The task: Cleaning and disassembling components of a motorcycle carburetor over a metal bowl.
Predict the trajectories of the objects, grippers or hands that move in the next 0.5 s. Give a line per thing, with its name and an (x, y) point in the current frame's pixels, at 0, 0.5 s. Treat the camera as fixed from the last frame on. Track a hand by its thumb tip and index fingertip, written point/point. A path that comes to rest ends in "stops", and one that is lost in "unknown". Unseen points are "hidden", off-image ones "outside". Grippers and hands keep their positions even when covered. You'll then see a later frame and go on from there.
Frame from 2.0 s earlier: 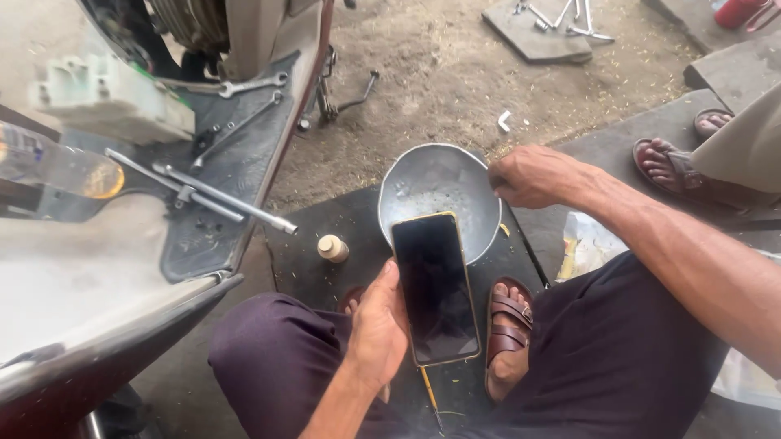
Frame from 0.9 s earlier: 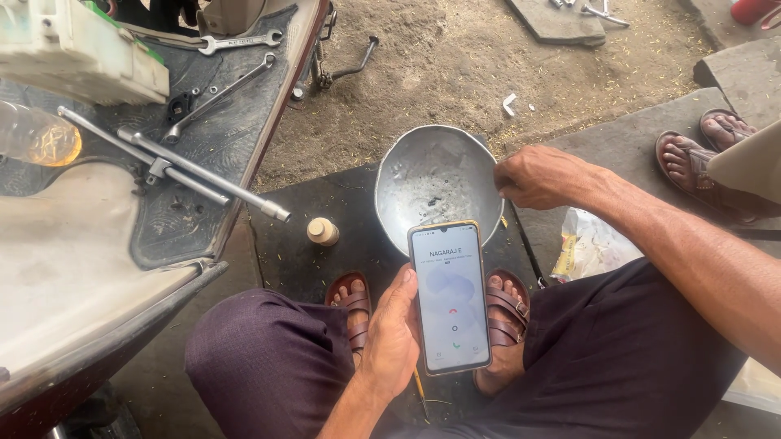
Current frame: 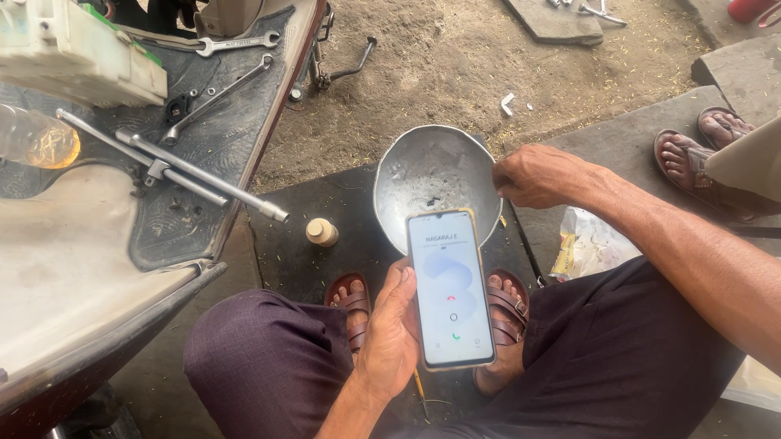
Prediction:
left hand: (406, 271)/(433, 261) (444, 314)/(431, 247)

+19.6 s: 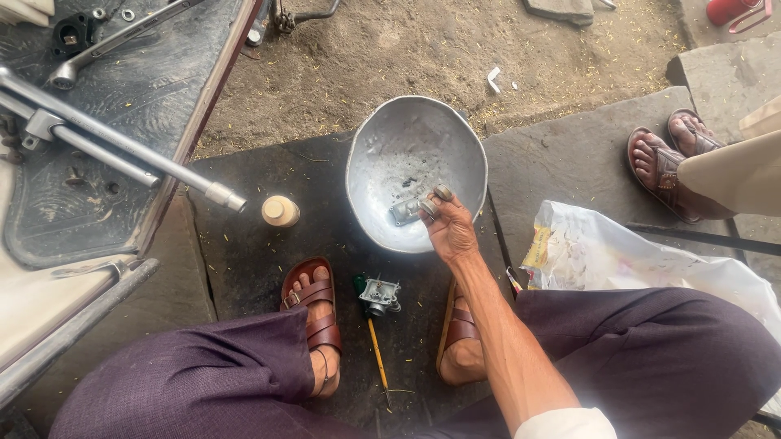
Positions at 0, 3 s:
small tan carburetor float: (434, 201) (416, 195)
right hand: (437, 200)/(440, 191) (419, 203)/(424, 183)

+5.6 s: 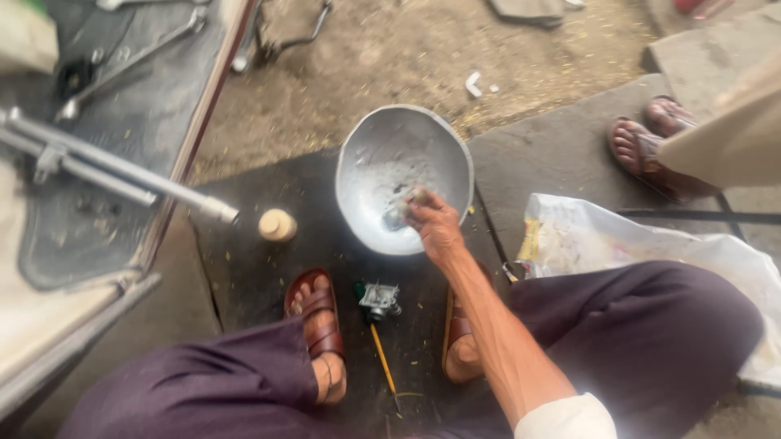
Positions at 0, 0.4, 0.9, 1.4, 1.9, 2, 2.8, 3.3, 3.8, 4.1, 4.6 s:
small tan carburetor float: (415, 199) (407, 199) (403, 192) (423, 175) (393, 194) (389, 190) (399, 189) (397, 192) (392, 185) (379, 193) (373, 198)
right hand: (412, 207)/(414, 188) (407, 204)/(410, 188) (406, 204)/(402, 188) (425, 184)/(417, 170) (397, 195)/(385, 179) (397, 192)/(387, 175) (401, 184)/(399, 172) (399, 186)/(398, 174) (405, 183)/(398, 171) (420, 200)/(414, 193) (403, 217)/(396, 202)

